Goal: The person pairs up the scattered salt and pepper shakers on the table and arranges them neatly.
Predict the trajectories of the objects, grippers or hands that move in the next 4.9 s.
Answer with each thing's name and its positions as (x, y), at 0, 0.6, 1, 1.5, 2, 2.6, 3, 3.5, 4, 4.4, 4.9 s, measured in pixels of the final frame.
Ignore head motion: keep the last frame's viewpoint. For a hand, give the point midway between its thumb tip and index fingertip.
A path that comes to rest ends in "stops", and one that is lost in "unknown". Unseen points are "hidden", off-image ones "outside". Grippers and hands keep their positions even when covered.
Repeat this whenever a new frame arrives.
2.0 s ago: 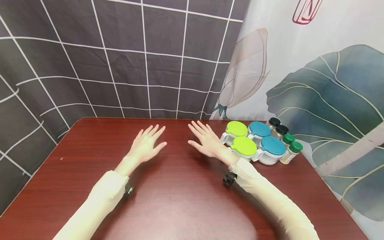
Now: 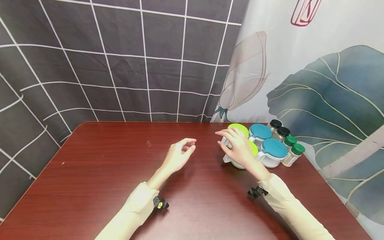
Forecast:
left hand: (198, 144) (208, 143) (212, 140) (217, 144) (223, 145) (229, 146) (232, 148) (235, 150) stops
right hand: (220, 138) (238, 134) (248, 131) (259, 132) (270, 133) (283, 136) (288, 138) (294, 140) (298, 142) (300, 143) (300, 145)

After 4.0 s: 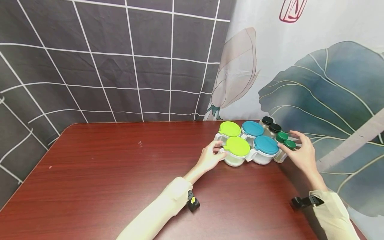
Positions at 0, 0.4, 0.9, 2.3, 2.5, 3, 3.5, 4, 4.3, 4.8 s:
white seasoning pot with lime green lid: (236, 151) (236, 151) (236, 151) (236, 151) (236, 152) (234, 152) (233, 150) (231, 151) (229, 151) (224, 152)
left hand: (228, 147) (229, 147) (230, 148) (227, 151) (227, 151) (226, 150) (223, 148) (221, 149) (219, 150) (214, 151)
right hand: (289, 138) (291, 140) (291, 142) (291, 146) (292, 146) (294, 145) (292, 144) (293, 145) (291, 145) (288, 145)

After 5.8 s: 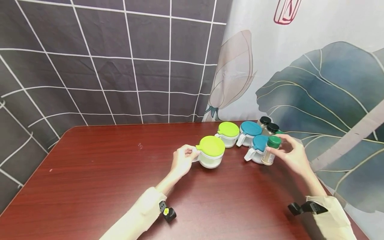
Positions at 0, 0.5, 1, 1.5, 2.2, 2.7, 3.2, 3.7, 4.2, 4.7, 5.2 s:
white seasoning pot with lime green lid: (211, 152) (205, 151) (199, 150) (192, 150) (182, 149) (175, 150) (167, 147) (160, 147) (154, 146) (147, 146) (142, 145)
glass shaker with green cap: (271, 150) (261, 149) (249, 148) (237, 147) (221, 148) (212, 147) (203, 144) (194, 143) (187, 144) (176, 143) (169, 142)
left hand: (201, 152) (194, 152) (188, 151) (181, 151) (171, 151) (164, 152) (156, 150) (149, 149) (142, 148) (135, 149) (129, 149)
right hand: (274, 143) (264, 142) (252, 141) (240, 141) (223, 143) (213, 142) (204, 140) (195, 138) (187, 139) (176, 138) (168, 138)

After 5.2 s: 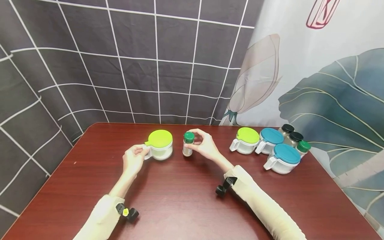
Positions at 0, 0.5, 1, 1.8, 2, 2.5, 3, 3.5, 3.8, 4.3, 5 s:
white seasoning pot with lime green lid: (161, 145) (156, 143) (151, 142) (146, 139) (146, 139) (147, 140) (148, 141) (148, 140) (149, 140) (149, 139) (149, 137)
glass shaker with green cap: (188, 144) (183, 142) (177, 140) (174, 139) (172, 139) (167, 140) (166, 140) (165, 140) (165, 139) stops
left hand: (149, 148) (145, 147) (140, 145) (135, 143) (135, 142) (137, 143) (137, 144) (137, 142) (137, 142) stops
right hand: (188, 140) (182, 138) (177, 136) (173, 135) (171, 135) (166, 135) stops

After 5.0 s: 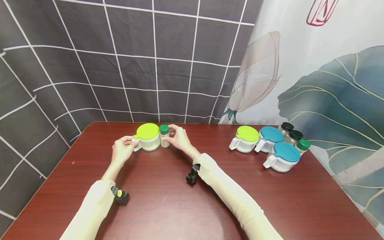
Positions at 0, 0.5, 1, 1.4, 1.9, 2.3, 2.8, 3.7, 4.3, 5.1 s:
left hand: (137, 139) (136, 139) (135, 138) (135, 138) (133, 136) (129, 134) (136, 134) (165, 140) (183, 143) (201, 150)
right hand: (165, 134) (164, 133) (163, 133) (163, 133) (164, 133) (166, 133) (171, 133) (182, 134) (191, 134) (212, 136)

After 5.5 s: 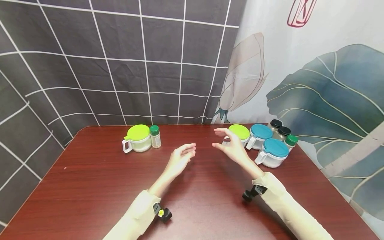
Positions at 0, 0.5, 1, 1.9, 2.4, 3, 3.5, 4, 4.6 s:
left hand: (198, 149) (205, 150) (214, 152) (229, 156) (237, 156) (245, 153) (248, 151) (250, 148) (253, 149)
right hand: (216, 137) (231, 138) (237, 141) (256, 139) (266, 136) (272, 133) (279, 130) (283, 128) (286, 127)

